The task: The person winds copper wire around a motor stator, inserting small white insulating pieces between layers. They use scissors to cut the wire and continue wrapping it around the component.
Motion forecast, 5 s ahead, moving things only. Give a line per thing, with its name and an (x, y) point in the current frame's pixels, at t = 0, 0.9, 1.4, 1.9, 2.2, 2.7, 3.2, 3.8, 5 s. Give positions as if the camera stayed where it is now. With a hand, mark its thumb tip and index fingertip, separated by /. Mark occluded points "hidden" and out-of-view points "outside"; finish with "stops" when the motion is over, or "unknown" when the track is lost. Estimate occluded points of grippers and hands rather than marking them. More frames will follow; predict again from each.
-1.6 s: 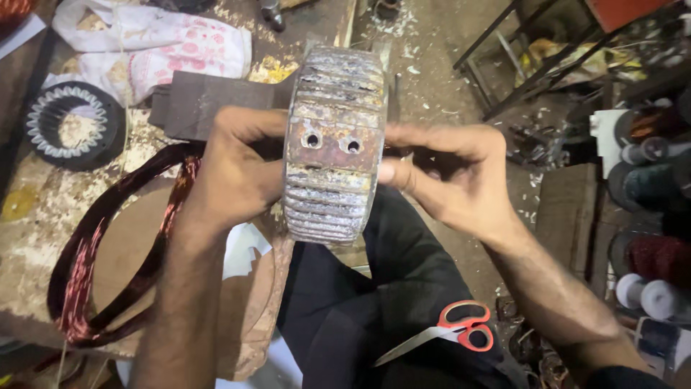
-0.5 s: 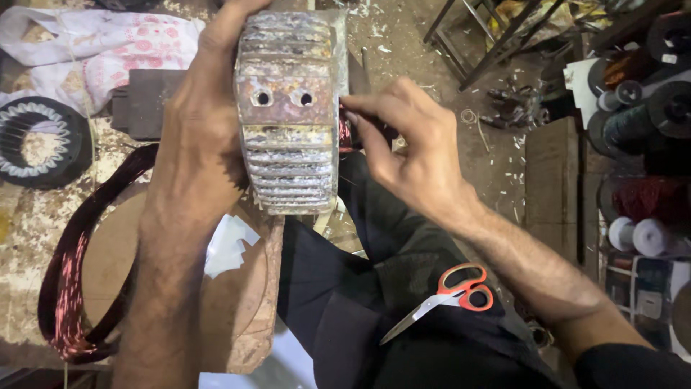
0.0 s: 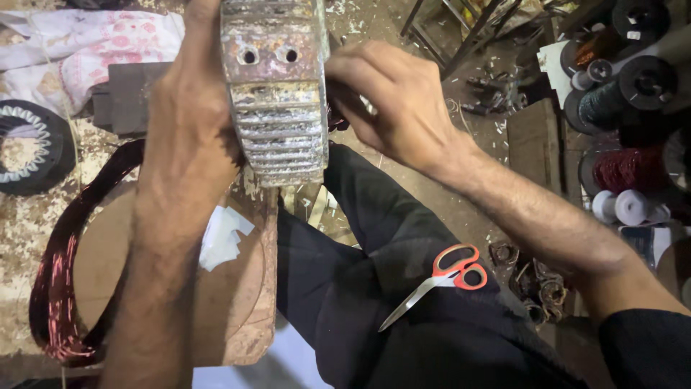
left hand: (292, 83)/outside (267, 92)/(245, 22) (248, 86)/(221, 18) (249, 88)/(238, 46) (239, 96)/(227, 66) (226, 101)/(209, 80) (176, 85)/(181, 61) (212, 80)/(208, 49) (268, 89)/(242, 71)
right hand: (338, 99)/(324, 71) (321, 77)/(309, 54) (318, 93)/(303, 69) (336, 91)/(326, 73) (332, 82)/(319, 62) (305, 78)/(318, 75) (308, 80)/(328, 85) (305, 79)/(326, 77) (356, 58)/(355, 51)

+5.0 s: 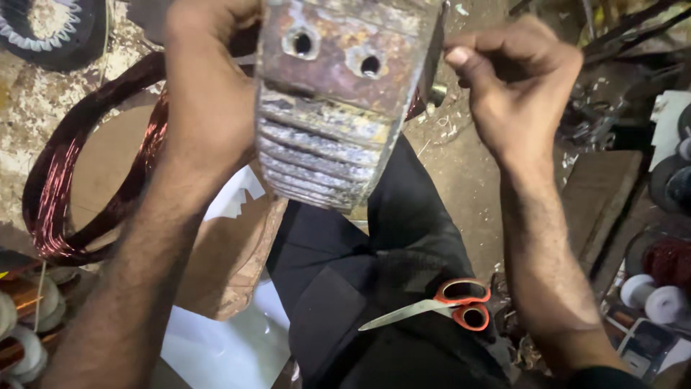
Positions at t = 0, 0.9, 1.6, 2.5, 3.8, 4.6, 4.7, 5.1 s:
small white insulating piece: hidden hidden hidden hidden (302, 247) (344, 258) (352, 247) hidden
left hand: (330, 66)/(306, 30) (316, 39)/(315, 29) (311, 35)/(301, 33) (190, 97)/(185, 69) (290, 260)/(280, 241) (322, 254)/(328, 246) (288, 227)/(299, 224) (359, 71)/outside
right hand: (455, 53)/(459, 45) (446, 139)/(430, 139) (419, 102)/(441, 67) (450, 148)/(446, 159) (324, 255)/(314, 233) (371, 254)/(351, 249) (389, 234)/(375, 230) (425, 96)/(435, 75)

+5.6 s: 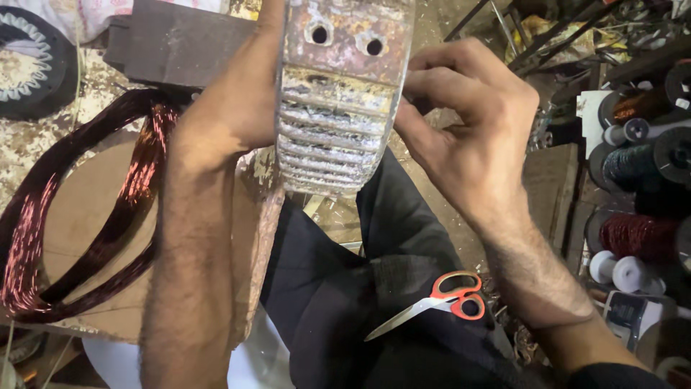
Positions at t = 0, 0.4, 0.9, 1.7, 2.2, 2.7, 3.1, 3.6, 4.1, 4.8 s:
left hand: (351, 94)/outside (363, 92)/(356, 28) (350, 70)/outside outside outside (329, 67)/outside (346, 54)/outside (317, 65)/(292, 12) (320, 56)/outside unknown
right hand: (393, 98)/(405, 78) (392, 89)/(391, 62) (389, 86)/(391, 69) (374, 88)/(414, 39) (385, 85)/(392, 69) (378, 87)/(383, 63) (374, 88)/(401, 50) (377, 86)/(387, 72) (374, 88)/(386, 55) (383, 76)/(393, 67)

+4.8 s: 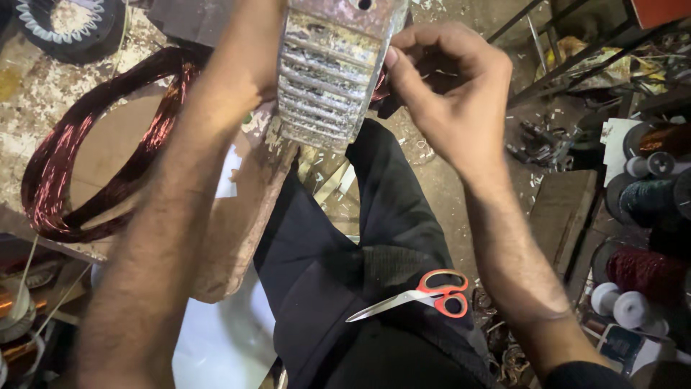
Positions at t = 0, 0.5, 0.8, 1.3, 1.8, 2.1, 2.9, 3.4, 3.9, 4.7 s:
ribbed metal motor stator housing: (335, 54) (335, 54) (335, 54) (335, 54) (335, 54) (335, 54) (318, 48) (346, 6) outside outside
metal vise handle rod: (431, 36) (431, 36) (431, 36) (431, 36) (431, 36) (431, 36) (431, 36) (439, 25) (448, 65) (420, 50)
right hand: (391, 57)/(402, 51) (377, 80)/(393, 52) (376, 50)/(387, 49) (387, 61)/(390, 59) (390, 82)/(390, 58) (403, 67)/(403, 64) (461, 65)/(431, 85) outside (513, 20)/(468, 45) outside

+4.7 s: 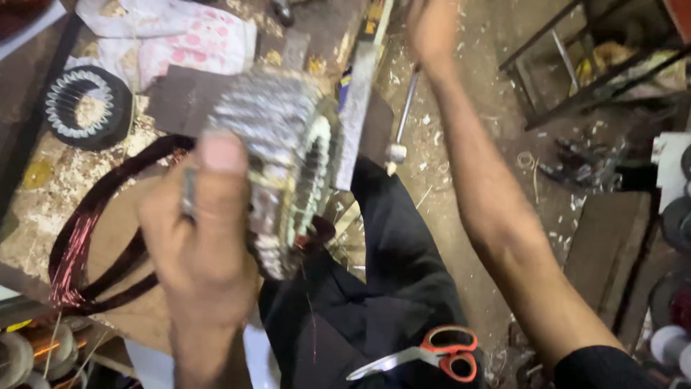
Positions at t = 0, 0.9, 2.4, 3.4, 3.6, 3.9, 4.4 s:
ribbed metal motor stator housing: (265, 173) (309, 237) (277, 112) stops
metal vise handle rod: (407, 108) (420, 153) hidden hidden hidden hidden hidden
left hand: (217, 164)/(253, 220) (242, 226)/(242, 217) (262, 163)/(199, 78) (278, 143)/(213, 141) (267, 147)/(212, 152) (254, 146)/(212, 141) (327, 176)/(194, 166)
right hand: outside (394, 96)/(407, 108) (398, 149)/(403, 124) (385, 124)/(390, 113) (383, 148)/(392, 115) (396, 118)/(404, 98) (342, 187)/(365, 113)

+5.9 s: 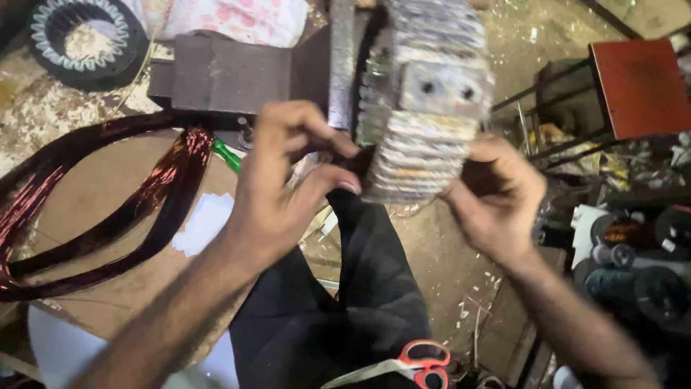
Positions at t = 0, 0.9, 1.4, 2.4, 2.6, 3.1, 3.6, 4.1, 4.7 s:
left hand: (354, 166)/(324, 115) (313, 240)/(220, 214) (328, 260)/(232, 215) (357, 247)/(272, 210) (364, 245)/(276, 208) (370, 255)/(280, 202) (374, 264)/(260, 203) (365, 237)/(273, 218) (341, 326)/(358, 305)
right hand: (435, 176)/(455, 149) (351, 266)/(393, 229) (360, 267)/(381, 230) (396, 216)/(405, 203) (397, 208)/(412, 203) (389, 224)/(405, 209) (406, 232)/(428, 210) (396, 243)/(434, 233) (391, 320)/(390, 302)

